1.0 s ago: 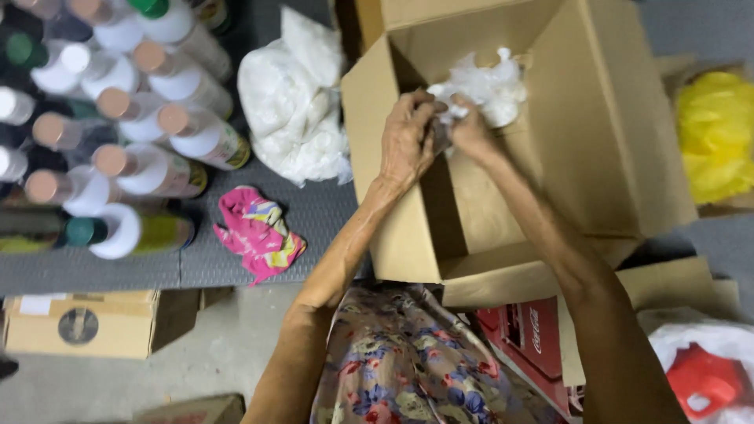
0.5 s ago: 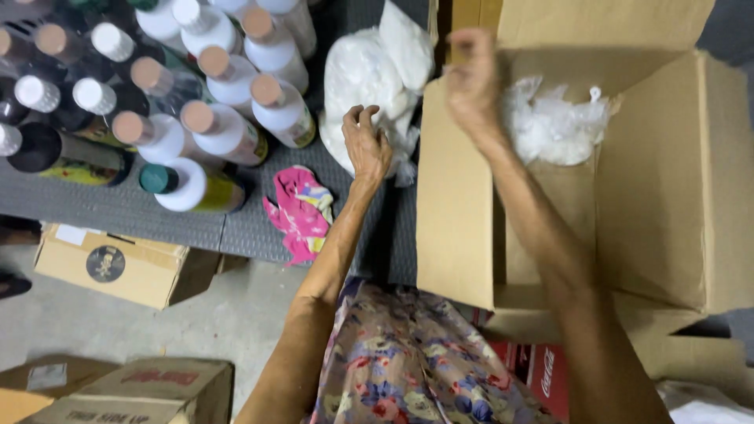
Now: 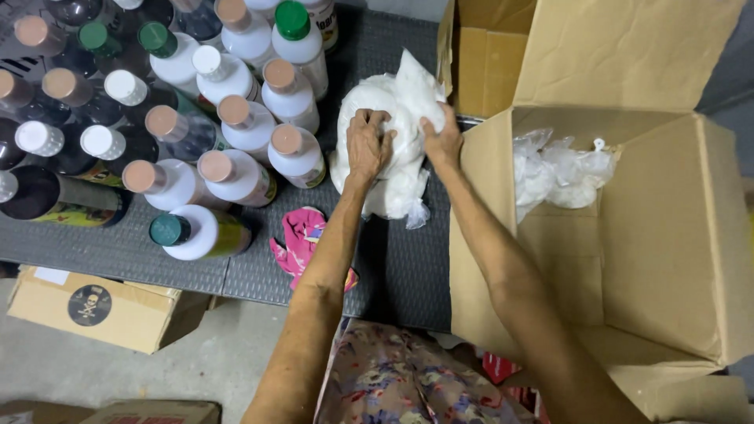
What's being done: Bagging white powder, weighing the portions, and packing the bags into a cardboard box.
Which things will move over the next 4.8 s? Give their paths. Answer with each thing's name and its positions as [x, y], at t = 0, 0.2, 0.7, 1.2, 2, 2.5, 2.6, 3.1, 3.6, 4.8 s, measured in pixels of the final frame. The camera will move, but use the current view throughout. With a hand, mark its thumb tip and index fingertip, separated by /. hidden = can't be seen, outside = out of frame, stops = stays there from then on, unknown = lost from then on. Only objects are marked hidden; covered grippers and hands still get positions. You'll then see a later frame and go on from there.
small knotted bag of white powder: [368, 108] [371, 114] [365, 227] [366, 224] [361, 218] [540, 233] [549, 232] [564, 234] stops
small knotted bag of white powder: [418, 92] [423, 93] [389, 146] [392, 138] [610, 233] [607, 238] [601, 234] stops
larger plastic bag of white powder: hidden hidden hidden hidden hidden hidden hidden hidden [366, 186] [370, 213]
left hand: [394, 135]/[388, 117] [382, 135]/[377, 126] [373, 225]/[365, 220] [379, 237]/[372, 224] [370, 215]/[365, 209] [569, 227]/[569, 208] [581, 209]/[581, 193] [560, 216]/[570, 189] [404, 197]/[384, 162] [351, 209]/[368, 193]
right hand: [420, 122]/[440, 101] [436, 107]/[441, 92] [399, 171]/[393, 152] [392, 139]/[405, 124] [640, 215]/[646, 212] [659, 226]/[670, 213] [665, 221]/[674, 208] [672, 222]/[678, 208] [450, 135]/[451, 113] [371, 189]/[374, 184]

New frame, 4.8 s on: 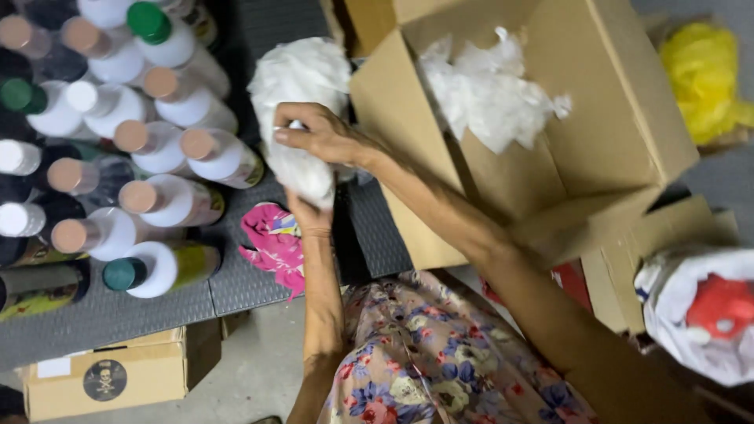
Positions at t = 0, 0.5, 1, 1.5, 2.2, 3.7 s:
larger plastic bag of white powder: [303, 168] [366, 141] [442, 120] [462, 122] [471, 120] [499, 126]
left hand: [287, 175]/[298, 153] [325, 154]/[347, 129] [432, 146]/[409, 106] [425, 134]/[439, 113] [465, 166]/[451, 118] [474, 105]/[480, 87]
right hand: [280, 138]/[283, 133] [379, 99]/[380, 91] [478, 71]/[483, 65] [490, 61]/[491, 59] [499, 63]/[499, 65] [538, 101]/[539, 96]

